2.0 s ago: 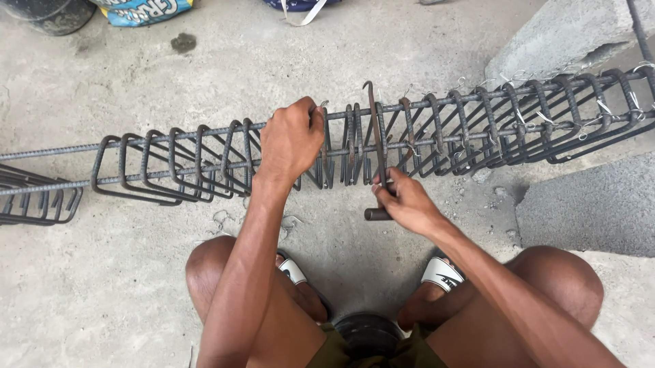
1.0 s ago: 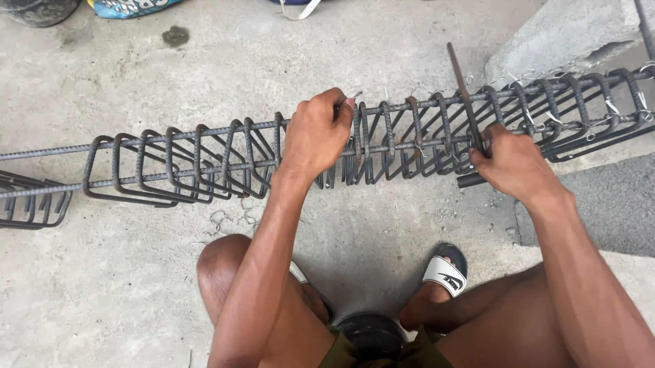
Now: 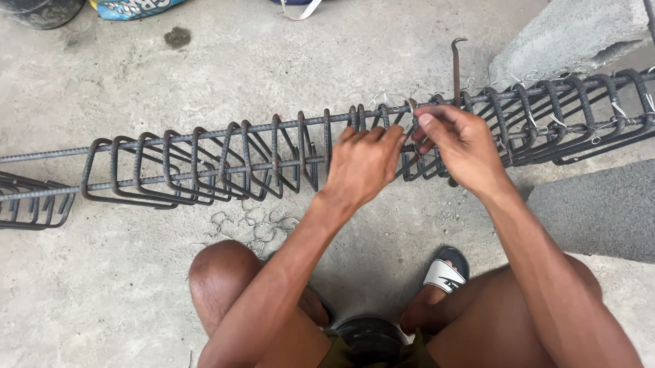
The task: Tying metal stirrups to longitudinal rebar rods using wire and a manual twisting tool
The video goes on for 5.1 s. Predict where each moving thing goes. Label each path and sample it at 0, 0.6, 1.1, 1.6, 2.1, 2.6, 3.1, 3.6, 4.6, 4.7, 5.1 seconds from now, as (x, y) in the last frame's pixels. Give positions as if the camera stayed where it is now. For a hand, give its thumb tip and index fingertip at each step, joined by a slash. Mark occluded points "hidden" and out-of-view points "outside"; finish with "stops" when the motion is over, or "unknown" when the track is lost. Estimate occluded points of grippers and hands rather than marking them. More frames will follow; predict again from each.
piece of tie wire: (408, 121) (409, 119) (405, 126) (406, 131) (412, 130) (406, 128) (404, 134) (405, 140) (413, 155) (412, 159) (413, 153)
left hand: (397, 138)/(395, 138) (399, 119)/(396, 131) (394, 125)/(406, 149) (399, 128)/(407, 158) (406, 128)/(415, 157) (399, 128)/(399, 159) (388, 135)/(391, 166) (396, 140)/(396, 170) (404, 153)/(391, 180) (403, 158)/(389, 184) (403, 151)/(392, 173)
right hand: (423, 119)/(415, 114) (421, 128)/(412, 117) (408, 145)/(408, 140) (407, 149)/(406, 151) (411, 145)/(406, 160) (412, 137)/(411, 136) (415, 141)/(413, 133) (423, 140)/(414, 135) (436, 144)/(427, 142) (436, 147)/(427, 144) (417, 151)/(426, 140)

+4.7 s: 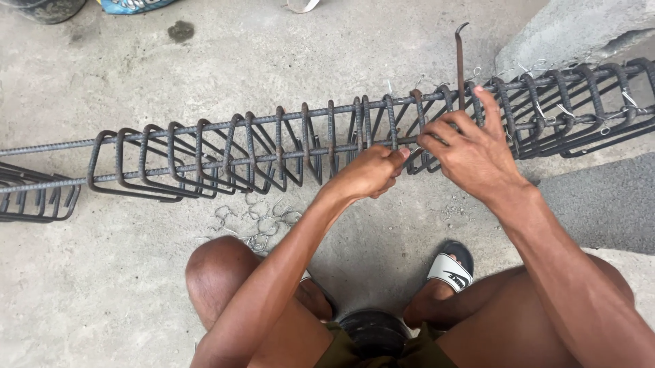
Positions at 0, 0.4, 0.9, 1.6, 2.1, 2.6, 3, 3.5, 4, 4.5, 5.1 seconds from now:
left hand: (404, 149)/(390, 175) (404, 142)/(392, 164) (402, 147)/(384, 166) (404, 148)/(386, 167) (408, 153)/(393, 175) (412, 145)/(402, 177) (406, 149)/(391, 178) (406, 135)/(405, 167) (404, 132)/(390, 163) (412, 155)/(394, 175) (398, 127)/(407, 147)
right hand: (437, 138)/(428, 136) (418, 143)/(428, 131) (418, 149)/(426, 140) (445, 148)/(425, 145) (447, 147)/(430, 147) (425, 148)/(429, 141) (417, 153)/(421, 147) (424, 151)/(431, 147) (432, 147)/(428, 140) (447, 154)/(423, 152) (435, 147)/(431, 145)

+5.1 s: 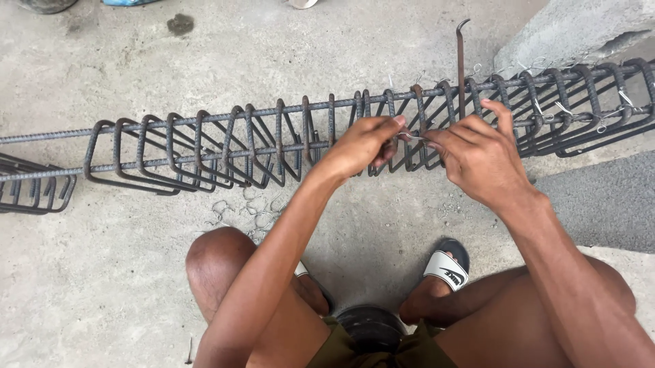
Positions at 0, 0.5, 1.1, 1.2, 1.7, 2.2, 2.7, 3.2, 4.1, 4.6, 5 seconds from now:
piece of tie wire: (412, 135) (412, 136) (417, 135) (418, 134) (424, 136) (415, 141) (414, 141) (415, 145) (405, 139) (383, 147) (383, 151)
left hand: (399, 119)/(407, 140) (401, 128)/(396, 161) (414, 127)/(406, 155) (414, 127)/(408, 154) (419, 129)/(416, 156) (420, 111)/(398, 150) (406, 127)/(384, 157) (418, 130)/(393, 163) (409, 96)/(402, 109) (367, 80)/(360, 105) (371, 82)/(379, 109)
right hand: (435, 140)/(431, 139) (426, 143)/(428, 137) (419, 140)/(427, 143) (422, 137)/(428, 143) (428, 136)/(432, 147) (422, 157)/(407, 157) (419, 155)/(417, 158) (410, 162)/(420, 177) (420, 161)/(402, 171) (390, 161)/(387, 191) (389, 159)/(406, 196)

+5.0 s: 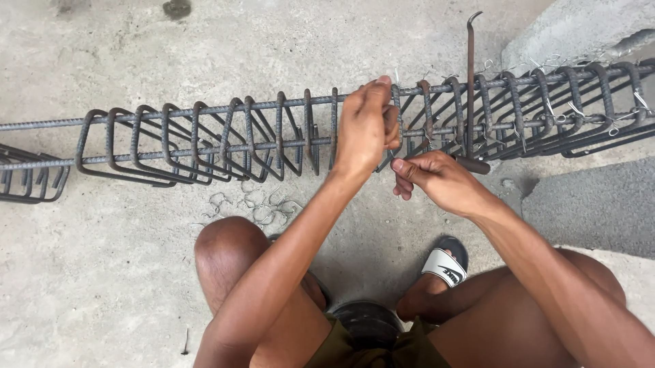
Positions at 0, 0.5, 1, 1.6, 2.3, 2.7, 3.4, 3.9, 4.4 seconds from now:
piece of tie wire: (391, 151) (391, 148) (394, 152) (400, 120) (403, 119) (405, 123) (411, 123) (408, 123) (415, 114)
left hand: (381, 79)/(389, 107) (370, 79)/(364, 105) (386, 89)/(387, 113) (378, 79)/(402, 94) (401, 103)/(397, 117) (393, 97)/(384, 121) (417, 105)/(401, 128) (407, 102)/(397, 132) (403, 83)/(418, 94)
right hand: (396, 159)/(413, 197) (400, 151)/(395, 188) (400, 154)/(411, 192) (421, 143)/(414, 164) (427, 141)/(418, 158) (428, 141)/(426, 144) (417, 125)/(417, 143) (414, 125)/(413, 142) (422, 132)/(410, 139)

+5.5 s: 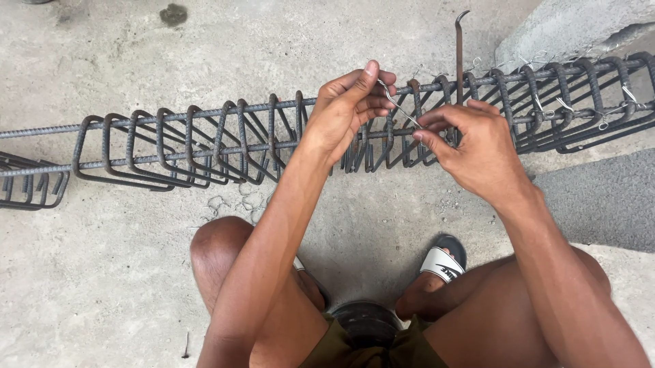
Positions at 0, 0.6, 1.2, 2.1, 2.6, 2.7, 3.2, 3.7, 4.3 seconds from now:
piece of tie wire: (400, 107) (407, 103) (396, 122) (400, 136) (414, 173) (414, 166) (398, 155) (391, 152) (393, 147)
left hand: (373, 72)/(392, 80) (371, 72)/(389, 75) (368, 82)/(384, 93) (382, 94)/(370, 118) (373, 122)/(376, 117) (373, 118)/(379, 116) (376, 122)/(375, 121) (376, 111)/(380, 113) (377, 106)/(378, 102)
right hand: (421, 139)/(420, 128) (439, 132)/(440, 122) (422, 157)/(419, 146) (427, 178)/(418, 173) (425, 196)/(419, 196) (423, 182)/(415, 181) (405, 164)/(395, 163) (399, 156)/(387, 162) (395, 149)/(390, 164)

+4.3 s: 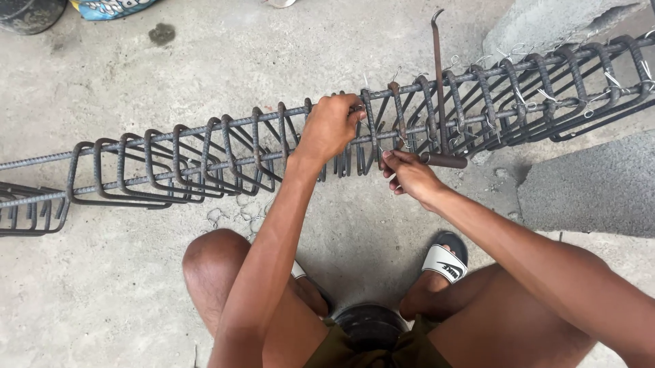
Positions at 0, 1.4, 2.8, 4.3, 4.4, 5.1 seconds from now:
T-handled metal twisting hook: (440, 90) (440, 90) (436, 97) (511, 207) (514, 208) (471, 207)
piece of tie wire: (383, 153) (381, 152) (396, 139) (412, 150) (410, 149) (400, 155)
left hand: (361, 115)/(363, 111) (367, 148)/(374, 131) (388, 144)/(373, 140) (382, 137)/(391, 129) stops
right hand: (385, 155)/(382, 170) (385, 152)/(382, 165) (454, 139)/(464, 129) (565, 249)/(550, 234) (571, 254)/(545, 228) (525, 249)/(518, 230)

